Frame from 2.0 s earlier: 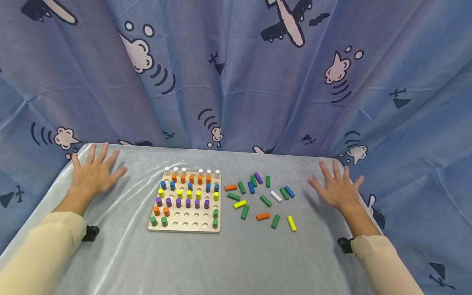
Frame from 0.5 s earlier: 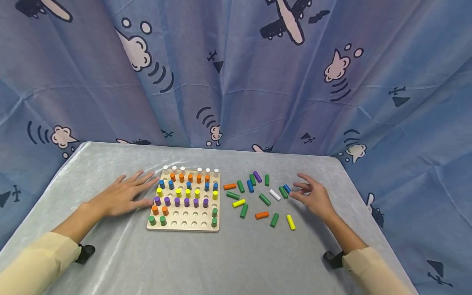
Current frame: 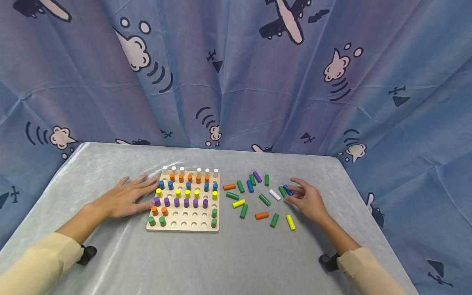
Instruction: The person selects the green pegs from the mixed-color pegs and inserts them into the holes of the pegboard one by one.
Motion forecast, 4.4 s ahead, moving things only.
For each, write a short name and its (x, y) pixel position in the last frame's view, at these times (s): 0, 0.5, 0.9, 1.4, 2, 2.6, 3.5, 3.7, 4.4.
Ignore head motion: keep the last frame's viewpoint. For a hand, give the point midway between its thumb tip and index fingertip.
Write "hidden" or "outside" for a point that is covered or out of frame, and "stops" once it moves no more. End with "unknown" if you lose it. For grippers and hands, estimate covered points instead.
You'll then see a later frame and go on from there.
green wooden peg: (282, 192) (282, 192) (283, 191) (283, 191) (284, 190) (280, 190) (255, 188) (247, 191) (225, 198)
right hand: (296, 189) (293, 189) (293, 190) (292, 190) (296, 185) (288, 183) (262, 183) (253, 186) (233, 192)

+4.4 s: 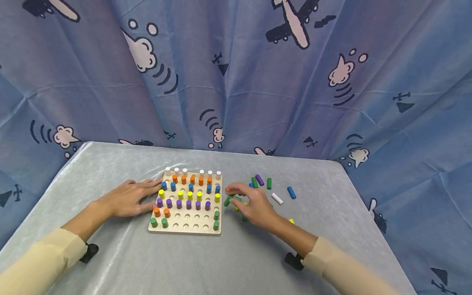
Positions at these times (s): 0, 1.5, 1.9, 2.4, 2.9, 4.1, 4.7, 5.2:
green wooden peg: (228, 201) (207, 214) stops
right hand: (236, 195) (213, 210) (225, 199) (260, 179) (274, 180) (278, 179) (279, 174) (273, 175)

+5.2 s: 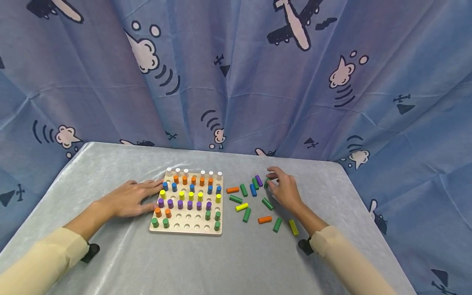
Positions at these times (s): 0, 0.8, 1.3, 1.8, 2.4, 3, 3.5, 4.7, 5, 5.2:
green wooden peg: (267, 183) (240, 192) (218, 209) (207, 221) (207, 223) stops
right hand: (274, 175) (245, 186) (223, 203) (213, 216) (211, 219) (213, 220) (213, 221) (278, 204) stops

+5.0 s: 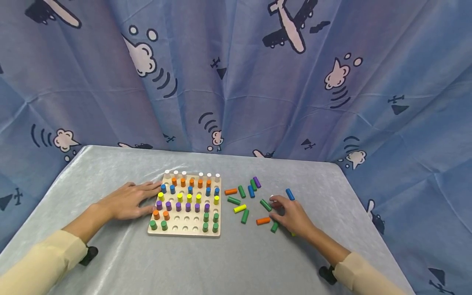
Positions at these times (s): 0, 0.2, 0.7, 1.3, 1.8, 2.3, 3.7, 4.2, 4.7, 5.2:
green wooden peg: (265, 205) (265, 205) (265, 204) (260, 200) (253, 200) (242, 199) (197, 214) stops
right hand: (276, 207) (276, 207) (275, 205) (270, 197) (260, 196) (249, 194) (204, 209) (203, 210) (206, 207) (241, 182)

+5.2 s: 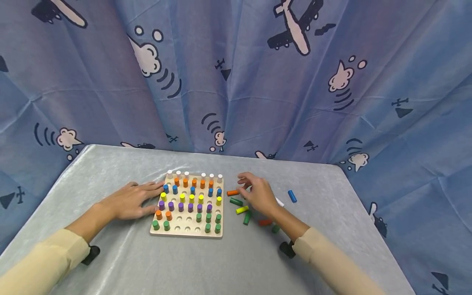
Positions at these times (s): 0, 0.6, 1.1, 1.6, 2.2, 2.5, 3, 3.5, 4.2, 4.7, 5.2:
green wooden peg: (255, 185) (255, 185) (255, 185) (255, 186) (255, 187) (256, 189) (255, 188) (244, 190) (214, 210) (200, 223) (198, 225)
right hand: (244, 183) (262, 183) (263, 185) (262, 185) (266, 183) (265, 183) (261, 182) (251, 184) (221, 204) (207, 217) (204, 220)

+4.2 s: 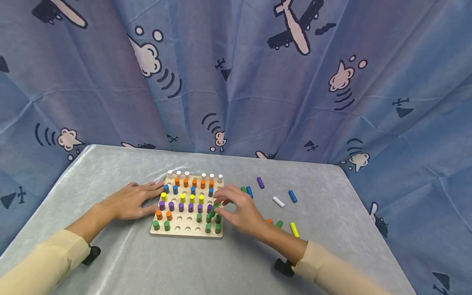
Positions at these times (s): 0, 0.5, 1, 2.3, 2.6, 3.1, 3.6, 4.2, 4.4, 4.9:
green wooden peg: (214, 210) (200, 223) (199, 225) stops
green wooden peg: (280, 224) (280, 224) (280, 224) (280, 224) (280, 224) (280, 224) (278, 226) (273, 226) (270, 226) (262, 226)
right hand: (222, 204) (208, 217) (204, 220) (241, 214) (265, 215) (283, 219) (286, 221) (283, 221) (280, 221) (267, 222)

